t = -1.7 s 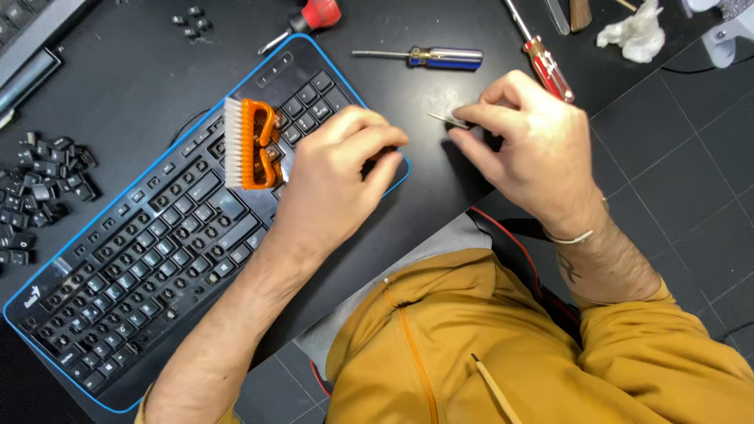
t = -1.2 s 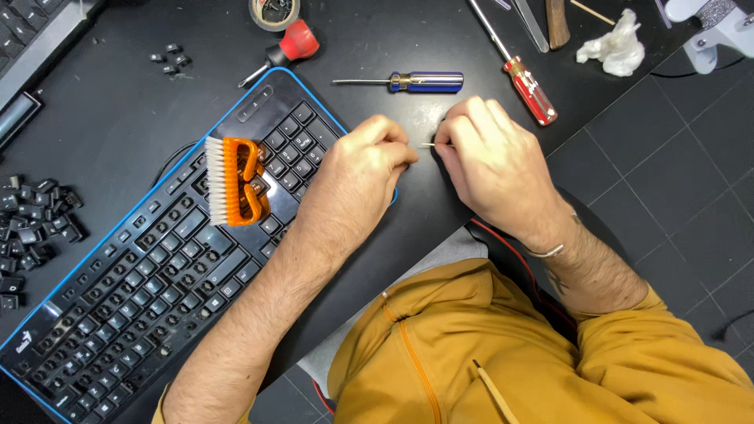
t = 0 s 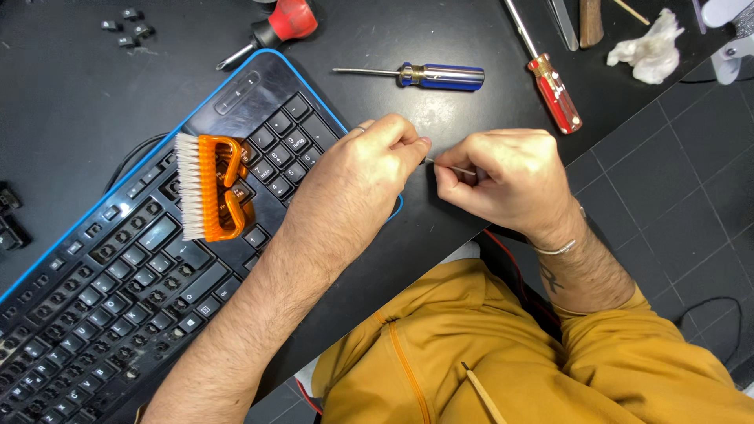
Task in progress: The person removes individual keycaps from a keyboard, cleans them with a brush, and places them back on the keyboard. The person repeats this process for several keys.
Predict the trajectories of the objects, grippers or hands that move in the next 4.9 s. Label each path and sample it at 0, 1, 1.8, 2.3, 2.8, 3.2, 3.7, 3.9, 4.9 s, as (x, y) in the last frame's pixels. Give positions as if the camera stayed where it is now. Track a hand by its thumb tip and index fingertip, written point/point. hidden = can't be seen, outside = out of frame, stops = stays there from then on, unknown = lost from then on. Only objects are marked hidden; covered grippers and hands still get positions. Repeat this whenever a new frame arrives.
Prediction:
left hand: (403, 166)/(426, 147) (398, 169)/(428, 145) (381, 176)/(412, 166) (393, 169)/(420, 160) (394, 166)/(421, 157) (384, 175)/(416, 165) (391, 172)/(420, 147) (387, 171)/(413, 153) (392, 168)/(409, 163)
right hand: (443, 157)/(452, 173) (442, 155)/(442, 165) (438, 158)/(437, 165) (439, 156)/(442, 161) (441, 153)/(441, 156) (440, 156)/(444, 162) (443, 152)/(447, 157) stops

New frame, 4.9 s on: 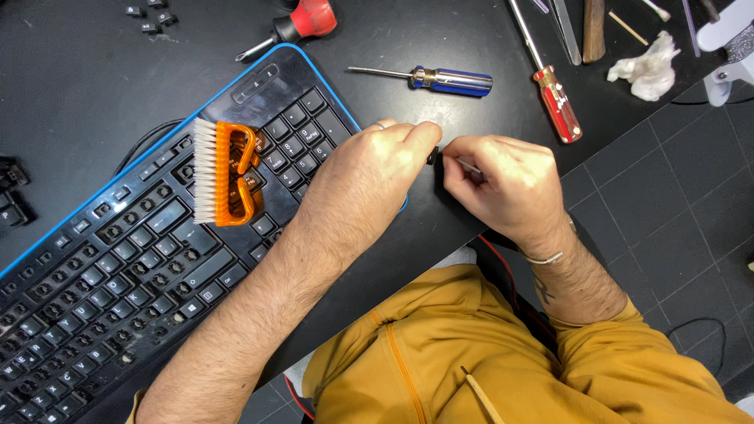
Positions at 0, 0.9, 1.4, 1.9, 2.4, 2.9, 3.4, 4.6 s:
left hand: (400, 166)/(417, 161) (393, 166)/(415, 159) (405, 168)/(420, 170) (412, 156)/(430, 161) (407, 162)/(426, 166) (391, 169)/(427, 167) stops

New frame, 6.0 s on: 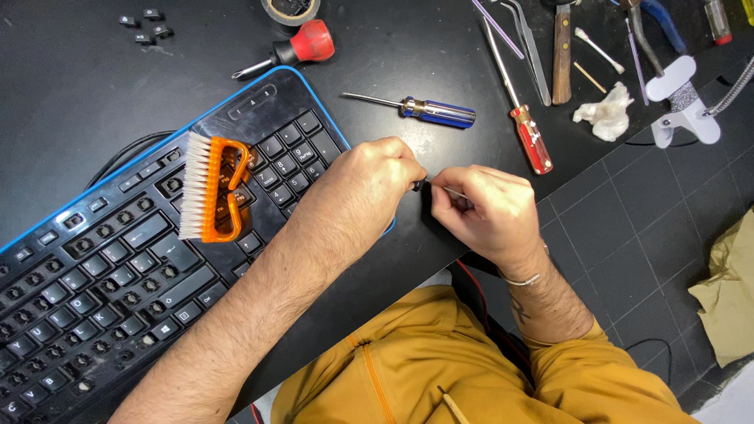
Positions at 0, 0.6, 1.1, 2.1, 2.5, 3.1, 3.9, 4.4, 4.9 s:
left hand: (384, 192)/(413, 193) (383, 193)/(408, 192) (384, 193)/(406, 195) (410, 204)/(434, 165) (416, 193)/(427, 184) (405, 197)/(421, 196) (404, 193)/(413, 198) (407, 191)/(416, 197) (419, 197)/(409, 188)

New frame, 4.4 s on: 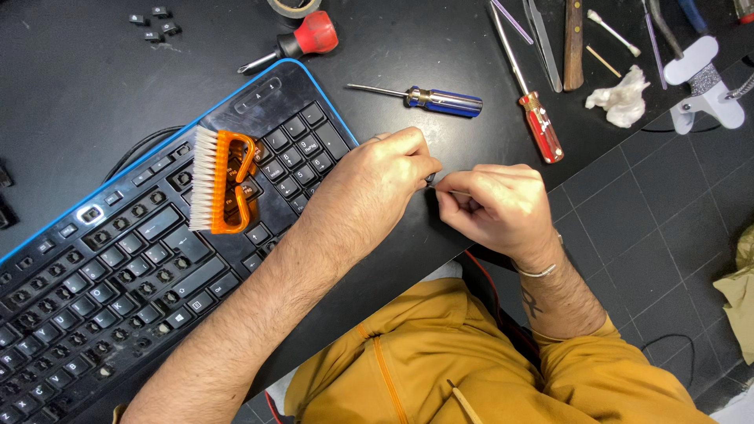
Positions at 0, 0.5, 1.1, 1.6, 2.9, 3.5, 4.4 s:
thin toothpick: (454, 191) (454, 183) (453, 189) (472, 189) (457, 178) stops
left hand: (413, 183)/(422, 190) (426, 190)/(416, 181) (424, 192)/(429, 176) (425, 204)/(452, 152) (426, 188)/(441, 170) stops
right hand: (446, 180)/(447, 191) (447, 173)/(451, 184) (439, 176)/(445, 188) (458, 174)/(464, 186) (452, 174)/(455, 181) stops

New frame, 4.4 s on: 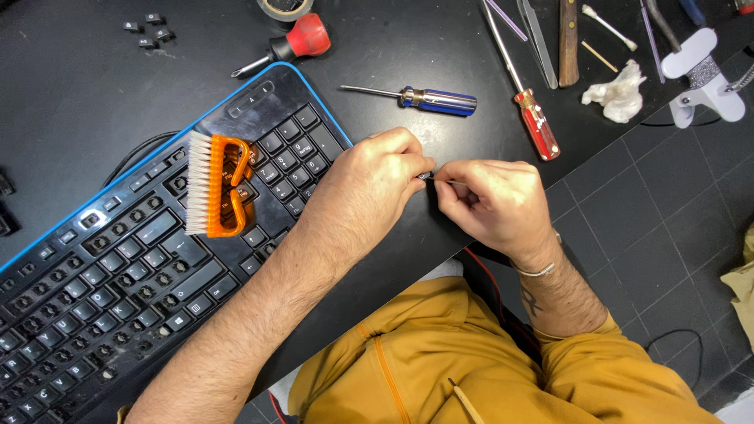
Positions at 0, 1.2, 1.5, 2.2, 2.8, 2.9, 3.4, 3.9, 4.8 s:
orange nail brush with white bristles: (217, 185) (217, 185) (217, 185) (217, 185) (305, 168) (408, 136) (504, 126) (473, 173) (434, 209)
thin toothpick: (449, 181) (448, 157) (448, 150) (452, 171) stops
black keycap: (424, 175) (419, 169) (422, 164) (276, 139) (273, 141) (331, 139) (444, 206) (434, 195) (421, 195)
left hand: (423, 186)/(434, 172) (406, 183)/(443, 113) (419, 182)/(437, 120) (279, 146)/(272, 134) (284, 159)/(274, 133) (328, 156)/(338, 129) (442, 216)/(446, 195) (432, 202)/(436, 183) (417, 206)/(430, 186)
right hand: (442, 175)/(445, 183) (457, 159)/(458, 166) (452, 142)/(451, 146) (265, 248)/(257, 146) (285, 235)/(299, 187) (381, 199)/(403, 145) (492, 165)/(533, 151) (446, 230)/(498, 201) (424, 260)/(443, 242)

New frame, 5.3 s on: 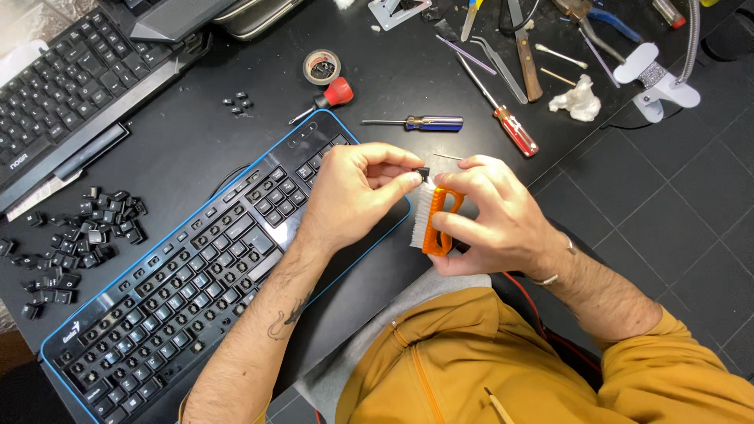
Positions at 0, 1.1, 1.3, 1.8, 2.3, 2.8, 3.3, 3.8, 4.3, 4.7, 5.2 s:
orange nail brush with white bristles: (435, 219) (454, 195) (469, 140) (479, 125) (462, 166) (480, 148) (469, 157) (457, 169) (431, 177) (431, 181) (442, 180)
black keycap: (422, 174) (419, 179) (421, 178) (423, 183) (433, 184) (420, 169) (423, 170) (399, 147) (389, 157) (366, 153) (225, 273)
left hand: (417, 179)/(423, 161) (414, 184)/(422, 153) (417, 182)/(422, 149) (421, 186)/(430, 152) (430, 189)/(435, 177) (418, 171)/(424, 152) (420, 176)/(424, 159) (400, 153)/(407, 135) (405, 163)/(405, 136) (376, 166)/(368, 132) (235, 279)/(226, 260)
right hand: (426, 240)/(436, 220) (430, 236)/(459, 202) (449, 172)/(484, 149) (449, 158)/(491, 139) (443, 208)/(472, 170) (456, 184)/(489, 155) (449, 187)/(478, 162) (437, 201)/(466, 172) (422, 220)/(442, 180) (422, 225)/(438, 182) (439, 223)/(444, 185)

